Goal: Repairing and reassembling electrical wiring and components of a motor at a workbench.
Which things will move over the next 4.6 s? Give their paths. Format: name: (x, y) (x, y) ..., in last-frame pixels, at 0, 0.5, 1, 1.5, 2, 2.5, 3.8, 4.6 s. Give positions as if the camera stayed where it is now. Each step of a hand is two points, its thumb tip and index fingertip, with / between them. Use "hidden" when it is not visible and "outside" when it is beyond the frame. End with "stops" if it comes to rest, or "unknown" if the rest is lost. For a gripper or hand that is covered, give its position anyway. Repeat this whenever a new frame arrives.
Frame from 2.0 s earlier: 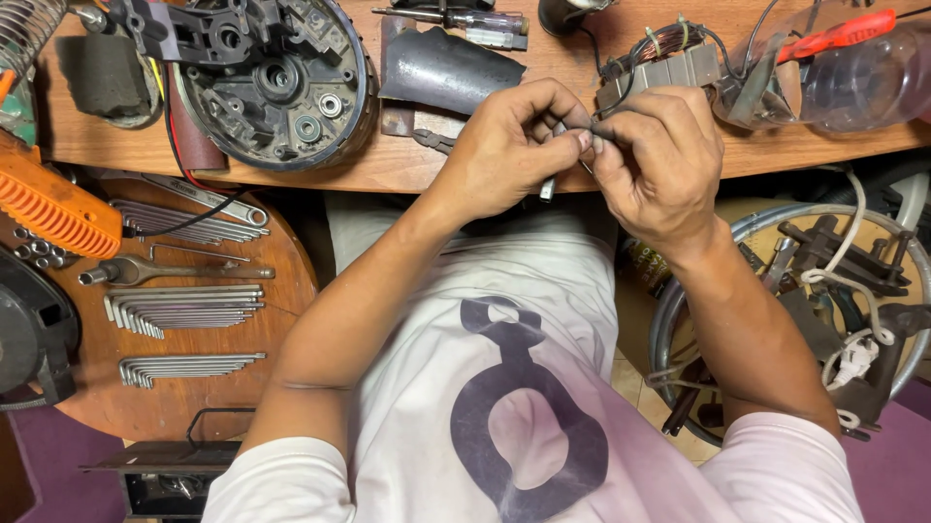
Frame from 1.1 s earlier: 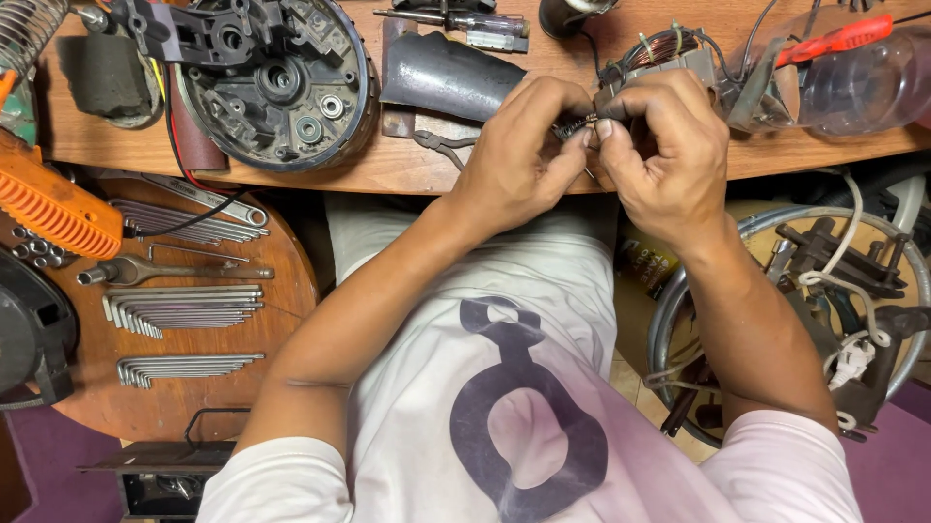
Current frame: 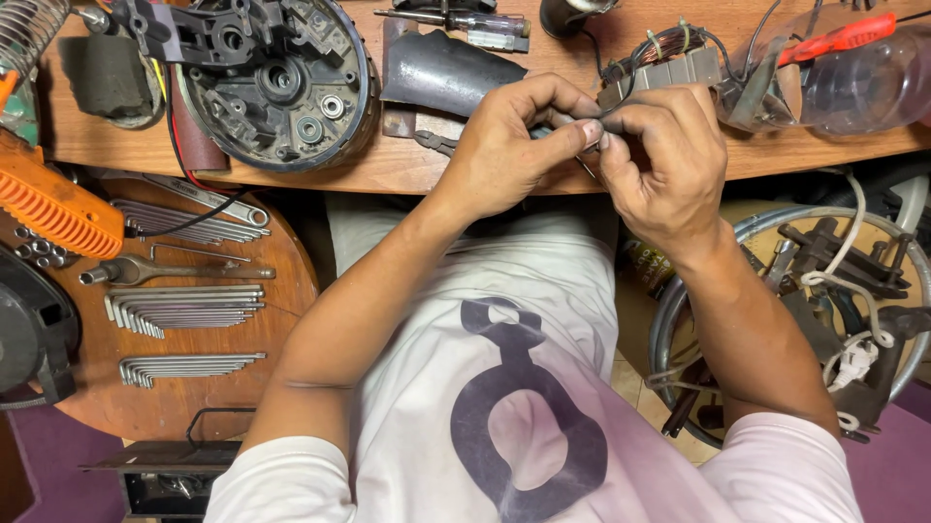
small grey carbon brush holder with spring and wires: (567, 126) (580, 131) (589, 126) (567, 141) (573, 130) stops
left hand: (592, 131)/(593, 121) (589, 139)/(588, 123) (590, 134)/(579, 141) (586, 139)/(587, 126) (584, 137)/(587, 121) (586, 133)/(594, 114) (586, 136)/(588, 130) (589, 144)/(594, 138)

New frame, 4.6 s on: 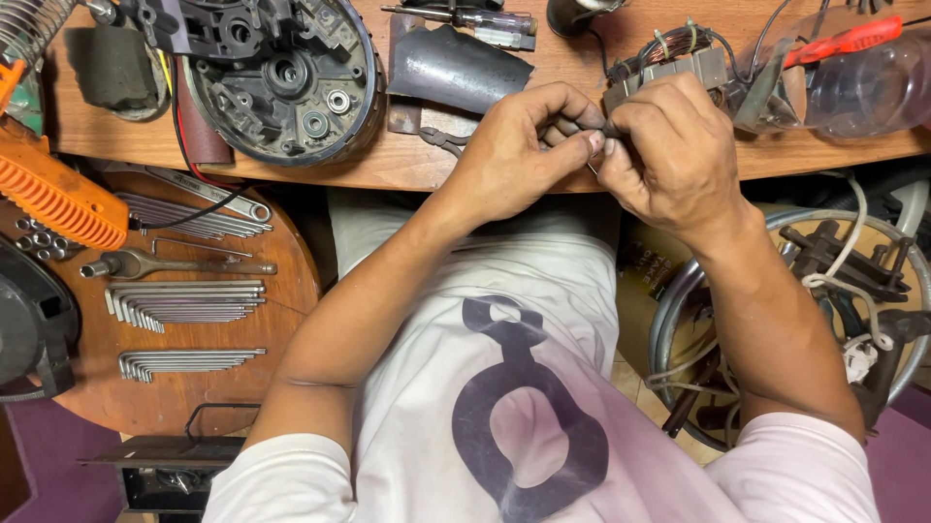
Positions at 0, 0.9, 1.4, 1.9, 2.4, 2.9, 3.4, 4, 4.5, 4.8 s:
small grey carbon brush holder with spring and wires: (573, 129) (560, 141) (605, 129) (585, 136) (574, 136) (571, 140) (596, 128) (572, 133) (574, 129) (591, 134)
left hand: (592, 144)/(597, 138) (596, 146)/(589, 140) (619, 158)/(600, 129) (588, 154)/(592, 130) (589, 148)/(585, 142) (587, 152)/(582, 129) (591, 133)/(584, 135) (593, 131)/(589, 151) (591, 137)/(588, 132) (594, 141)/(590, 129)

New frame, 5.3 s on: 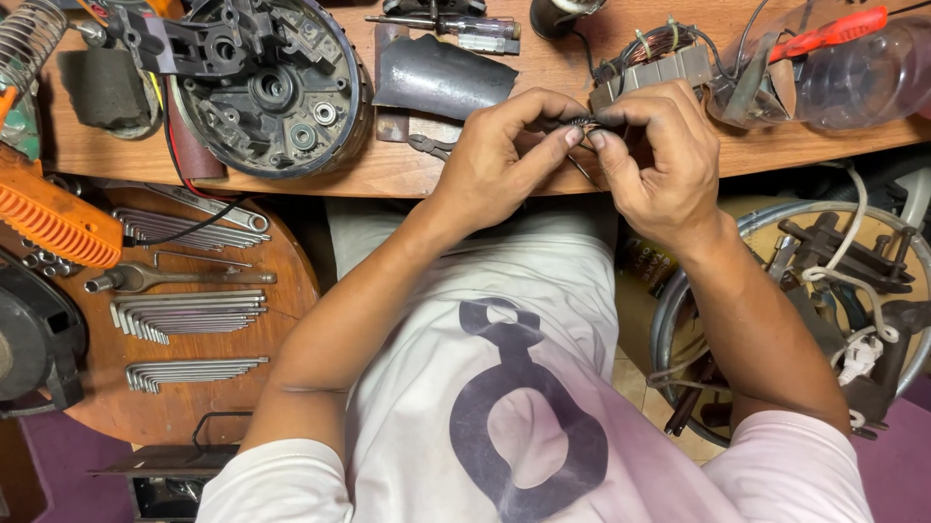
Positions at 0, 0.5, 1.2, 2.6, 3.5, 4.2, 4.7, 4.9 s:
small grey carbon brush holder with spring and wires: (564, 125) (559, 131) (549, 128) (573, 133) (595, 147) (604, 146) stops
left hand: (574, 131)/(582, 120) (575, 138)/(587, 124) (548, 151)/(562, 97) (553, 110)/(545, 71) (574, 118)/(572, 104) (575, 131)/(569, 114) (576, 129)/(572, 123) (573, 135)/(573, 109)
right hand: (599, 125)/(612, 114) (599, 124)/(607, 118) (631, 115)/(640, 103) (579, 158)/(592, 149) (596, 159)/(611, 144) (603, 157)/(620, 138) stops

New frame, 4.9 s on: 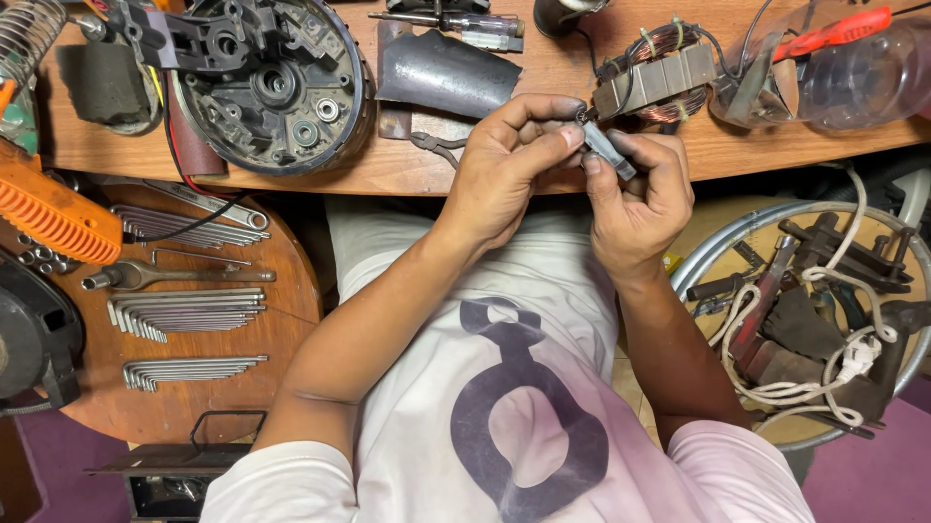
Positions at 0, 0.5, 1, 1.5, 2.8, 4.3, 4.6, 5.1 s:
small grey carbon brush holder with spring and wires: (605, 148) (565, 133) (558, 143) (558, 149) (565, 150) (562, 110) (558, 104) (574, 131)
left hand: (574, 136)/(573, 110) (571, 139)/(567, 111) (573, 143)/(585, 122) (580, 147)/(591, 124) (583, 152)/(584, 137) (560, 119)/(584, 80) (551, 117)/(574, 77) (583, 125)/(583, 106)
right hand: (600, 155)/(619, 138) (609, 142)/(624, 118) (613, 136)/(611, 124) (612, 134)/(616, 124) (607, 150)/(628, 135) (601, 140)/(627, 112) (597, 144)/(617, 118) (600, 131)/(628, 102)

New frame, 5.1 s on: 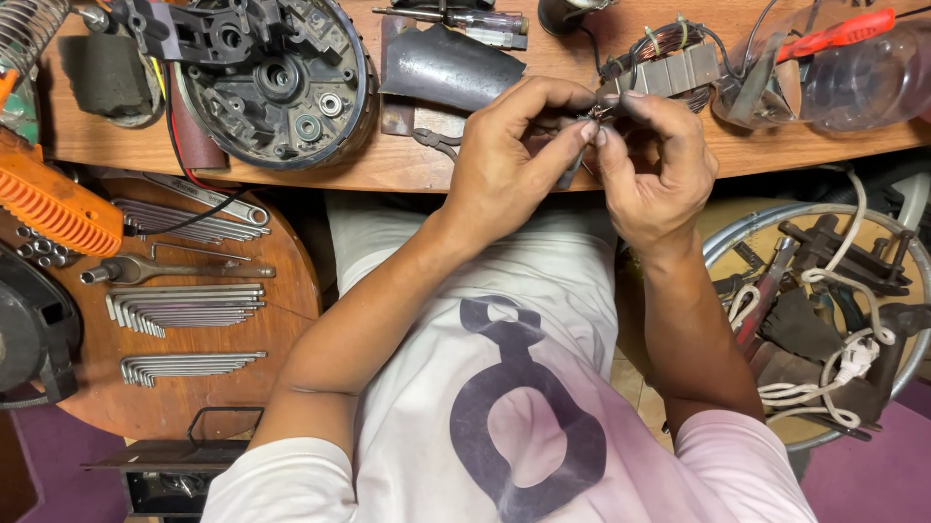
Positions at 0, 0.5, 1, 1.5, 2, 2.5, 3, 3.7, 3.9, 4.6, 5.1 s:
small grey carbon brush holder with spring and wires: (582, 131) (595, 122) (582, 122) (581, 120) (591, 114) (589, 118) (572, 128) (590, 126) (594, 127) (592, 127) (599, 133)
left hand: (591, 124)/(591, 105) (599, 144)/(598, 92) (583, 129)/(595, 95) (584, 120)/(595, 95) (581, 121)/(585, 88) (580, 128)/(579, 93) (579, 137)/(588, 101) (581, 131)/(598, 115) (583, 133)/(602, 116) (585, 135)/(601, 117) (584, 140)/(605, 122)
right hand: (607, 131)/(637, 102) (630, 116)/(634, 85) (631, 119)/(631, 85) (629, 120)/(626, 85) (625, 123)/(626, 89) (618, 131)/(626, 93) (619, 132)/(620, 110) (624, 132)/(619, 114) (623, 131)/(616, 107) (621, 134)/(625, 118) (625, 134)/(622, 118)

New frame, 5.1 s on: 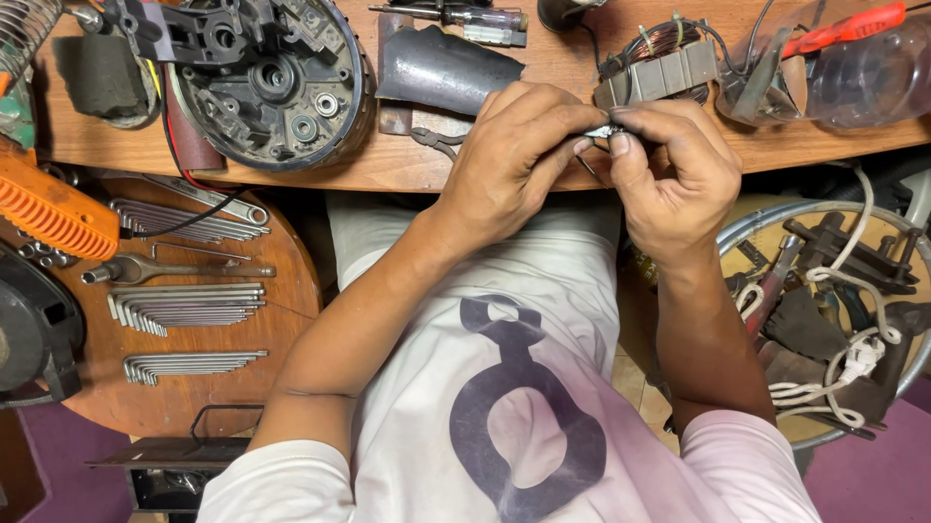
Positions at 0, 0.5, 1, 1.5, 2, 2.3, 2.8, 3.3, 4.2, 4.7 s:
small grey carbon brush holder with spring and wires: (596, 131) (588, 129) (582, 121) (576, 115) (569, 115) (569, 119) (543, 110) (546, 95) (549, 113) (543, 111)
dark metal pliers: (439, 141) (439, 141) (439, 141) (439, 141) (439, 141) (439, 141) (439, 141) (439, 141) (423, 131) (567, 222)
left hand: (581, 139)/(602, 120) (582, 138)/(600, 122) (581, 131)/(596, 111) (570, 126)/(583, 107) (568, 121)/(582, 106) (568, 128)/(584, 121) (548, 120)/(546, 100) (544, 105)/(550, 81) (546, 122)/(564, 101) (545, 122)/(561, 100)
right hand: (623, 132)/(620, 115) (611, 132)/(612, 114) (615, 127)/(617, 114) (602, 124)/(608, 103) (599, 125)/(609, 115) (606, 122)/(609, 110) (550, 190)/(534, 174) (525, 175)/(530, 176) (490, 192)/(504, 160) (584, 261)/(588, 201)

